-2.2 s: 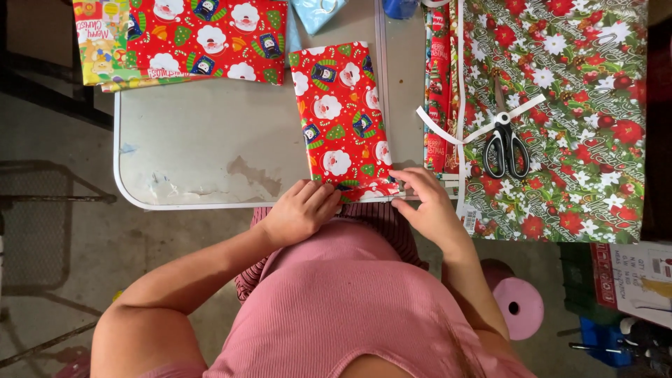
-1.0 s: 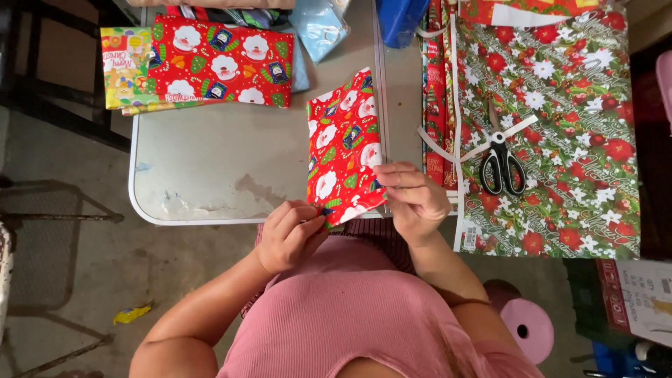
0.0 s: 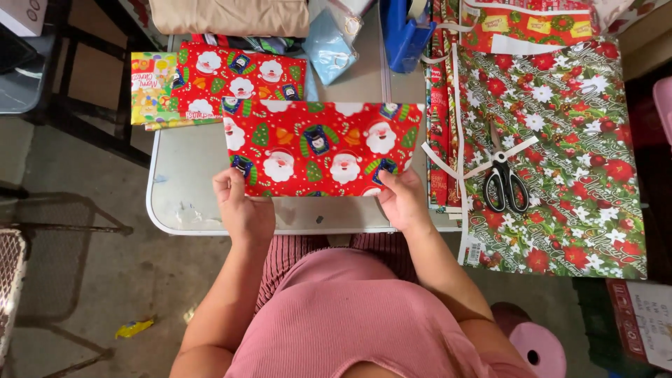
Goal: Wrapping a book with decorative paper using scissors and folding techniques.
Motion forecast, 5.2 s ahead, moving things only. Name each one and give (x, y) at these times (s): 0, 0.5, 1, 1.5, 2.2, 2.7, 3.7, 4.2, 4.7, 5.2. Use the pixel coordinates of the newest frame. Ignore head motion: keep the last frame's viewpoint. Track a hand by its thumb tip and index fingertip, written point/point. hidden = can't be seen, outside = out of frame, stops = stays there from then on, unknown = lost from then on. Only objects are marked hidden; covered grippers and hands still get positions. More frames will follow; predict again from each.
book wrapped in red Santa paper: (320, 148) (392, 144) (360, 142) (364, 121) (340, 162) (343, 150) (344, 146) stops
left hand: (231, 173)/(236, 178) (305, 166)/(272, 131) (338, 119)/(321, 117) (327, 68)/(294, 95) (318, 228)/(326, 219) (315, 215)/(320, 212) (323, 209)/(303, 208) (339, 219)/(343, 210) (313, 219)/(321, 208) (319, 207)/(319, 208)
right hand: (378, 168)/(385, 150) (430, 140)/(448, 120) (394, 124)/(400, 116) (422, 84)/(426, 111) (375, 222)/(366, 212) (373, 215)/(370, 211) (370, 204)/(385, 211) (375, 204)/(363, 208) (396, 210)/(379, 206) (370, 206)/(368, 199)

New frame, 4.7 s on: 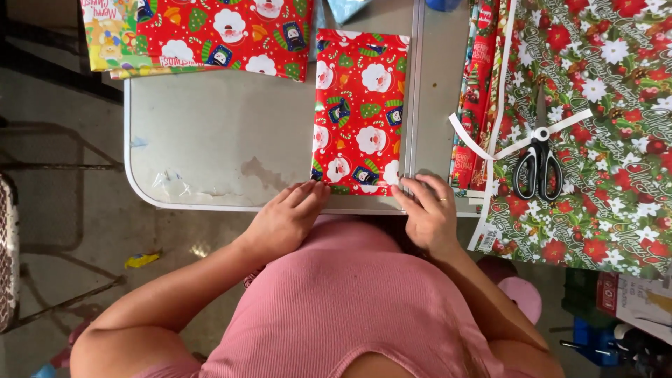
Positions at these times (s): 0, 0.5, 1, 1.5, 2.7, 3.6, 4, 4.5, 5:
left hand: (316, 209)/(326, 194) (324, 192)/(323, 192) (332, 188)/(328, 186) (330, 186)/(323, 181) (336, 189)/(340, 177) (339, 184)/(319, 174) (337, 184)/(320, 175) (335, 204)/(344, 187) (353, 218)/(356, 182)
right hand: (411, 197)/(392, 190) (383, 195)/(381, 186) (381, 191)/(378, 186) (382, 185)/(387, 181) (387, 180)/(383, 178) (387, 181)/(393, 184) (383, 180)/(388, 181) (389, 183)/(370, 179) (439, 157)/(424, 160)

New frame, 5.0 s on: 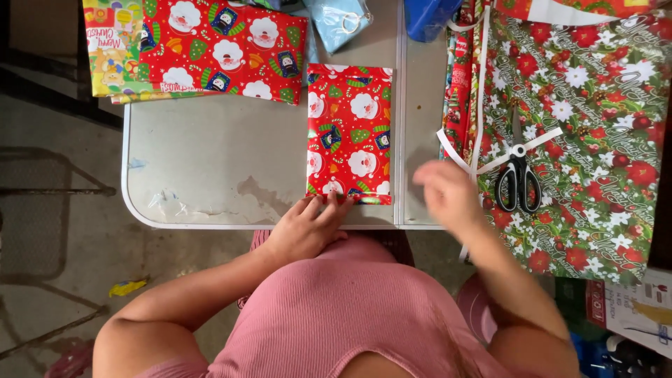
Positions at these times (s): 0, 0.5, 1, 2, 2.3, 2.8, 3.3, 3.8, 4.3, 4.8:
strip of clear tape: hidden hidden hidden hidden hidden (351, 229) (351, 208) (347, 202) hidden hidden
left hand: (350, 235)/(352, 200) (341, 223)/(340, 197) (337, 220)/(340, 205) (333, 219)/(339, 205) (332, 212)/(339, 202) (352, 245)/(344, 203) (322, 233)/(335, 225) (337, 197)/(321, 202) (336, 193)/(320, 202) (334, 190)/(325, 195)
right hand: (428, 175)/(414, 179) outside (426, 75)/(424, 89) (400, 64)/(404, 74) (408, 81)/(419, 96) (373, 215)/(383, 220) (369, 207)/(380, 214) (360, 198)/(381, 206) (353, 195)/(378, 199) (351, 195)/(377, 194)

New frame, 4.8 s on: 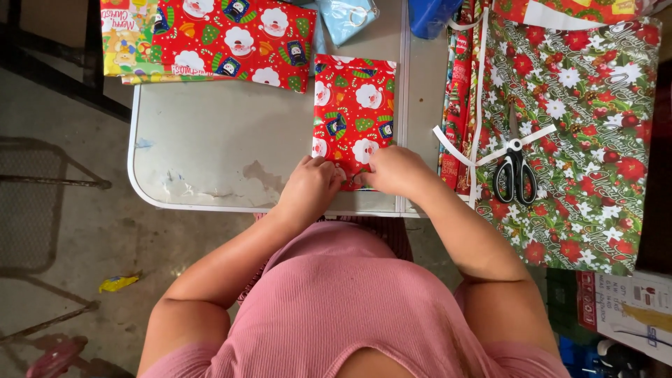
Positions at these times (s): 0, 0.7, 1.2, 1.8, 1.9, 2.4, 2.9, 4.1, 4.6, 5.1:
book wrapped in red Santa paper: (353, 123) (352, 123) (353, 121) (352, 123) (353, 124) (354, 124) (354, 125) (365, 133) (406, 129) (382, 116)
left hand: (338, 176)/(329, 181) (338, 177)/(332, 177) (339, 177)/(330, 181) (307, 175)/(275, 174) (297, 173)/(274, 169) (324, 192)/(331, 178) (311, 198)/(310, 165) (340, 195)/(343, 191) (408, 177)/(425, 166) (388, 186)/(411, 175)
right hand: (354, 181)/(380, 182) (393, 180)/(418, 187) (349, 176)/(360, 168) (343, 176)/(361, 173) (343, 176)/(361, 174) (343, 177)/(361, 174) (388, 161)/(390, 157) (373, 188)/(375, 171) (414, 183)/(416, 189) (389, 199)/(388, 191)

